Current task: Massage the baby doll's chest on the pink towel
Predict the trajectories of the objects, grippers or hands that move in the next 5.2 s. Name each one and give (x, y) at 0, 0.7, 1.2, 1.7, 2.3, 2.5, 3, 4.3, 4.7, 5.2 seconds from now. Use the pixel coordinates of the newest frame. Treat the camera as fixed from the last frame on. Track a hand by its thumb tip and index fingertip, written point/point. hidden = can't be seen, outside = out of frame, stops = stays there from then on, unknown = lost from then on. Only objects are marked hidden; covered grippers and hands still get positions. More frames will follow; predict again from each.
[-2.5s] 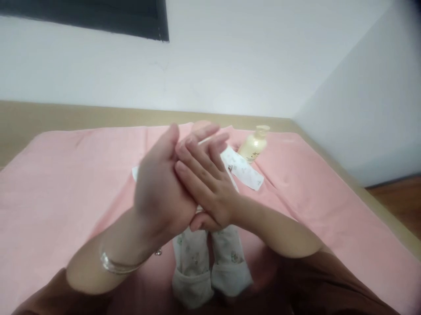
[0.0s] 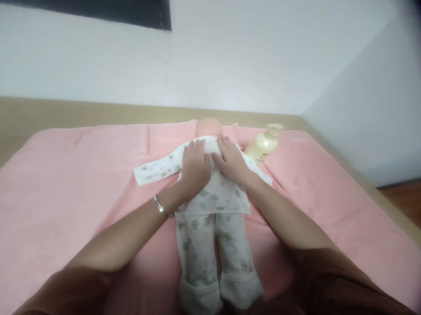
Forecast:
left hand: (205, 155)/(206, 143) (209, 156)/(207, 143) (202, 150)/(204, 147) (205, 152)/(203, 146) (204, 149)/(203, 146) (206, 154)/(205, 149) (201, 149)/(202, 152) (201, 149)/(202, 149) (210, 159)/(208, 146) (208, 157)/(208, 148)
right hand: (213, 154)/(218, 139) (215, 150)/(219, 140) (211, 158)/(209, 145) (215, 153)/(216, 147) (214, 157)/(216, 149) (213, 153)/(214, 143) (214, 162)/(212, 150) (210, 160)/(213, 150) (217, 149)/(219, 149) (214, 151)/(216, 150)

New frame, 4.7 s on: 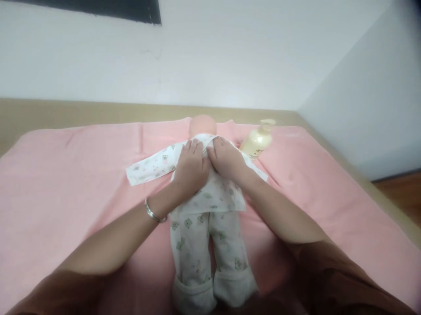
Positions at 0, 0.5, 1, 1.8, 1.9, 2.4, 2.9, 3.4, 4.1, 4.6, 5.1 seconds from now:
left hand: (204, 156)/(202, 144) (202, 155)/(202, 145) (199, 153)/(196, 141) (202, 156)/(201, 145) (200, 153)/(200, 144) (203, 156)/(202, 145) (193, 147)/(193, 142) (187, 144)/(194, 144) (188, 145)/(194, 143) stops
right hand: (211, 147)/(213, 146) (208, 149)/(210, 148) (209, 151)/(208, 143) (211, 148)/(210, 145) (209, 150)/(209, 148) (209, 149)/(212, 146) (207, 152)/(208, 139) (199, 159)/(196, 145) (202, 158)/(194, 148) (199, 160)/(192, 151) (200, 161)/(192, 150)

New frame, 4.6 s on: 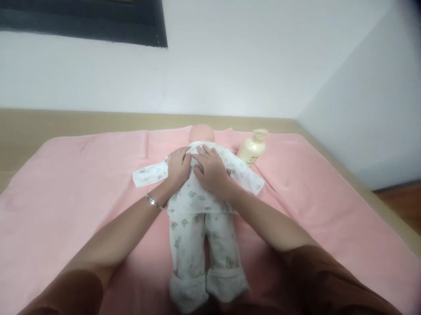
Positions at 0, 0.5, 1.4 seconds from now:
baby doll in white patterned pajamas: (202, 198) (201, 197) (210, 209)
left hand: (188, 153)/(194, 149) (189, 153)/(194, 150) (198, 160)/(198, 159)
right hand: (197, 165)/(191, 157) (198, 166)/(192, 156) (205, 175)/(199, 161)

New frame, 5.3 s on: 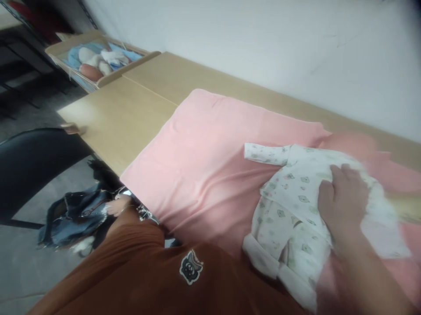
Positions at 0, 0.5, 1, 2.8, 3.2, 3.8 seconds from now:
baby doll in white patterned pajamas: (306, 199) (294, 200) (298, 195) (304, 200) stops
right hand: (328, 182)/(330, 166) (337, 166)/(329, 168) (345, 160)/(328, 164) unknown

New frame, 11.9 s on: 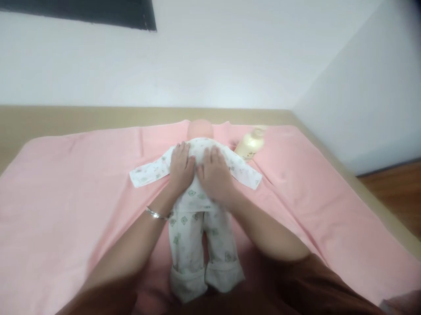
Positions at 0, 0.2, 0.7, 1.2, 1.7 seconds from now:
right hand: (199, 166)/(206, 150) (193, 176)/(190, 158) (196, 172)/(200, 153) (196, 167)/(192, 153) (193, 172)/(190, 156)

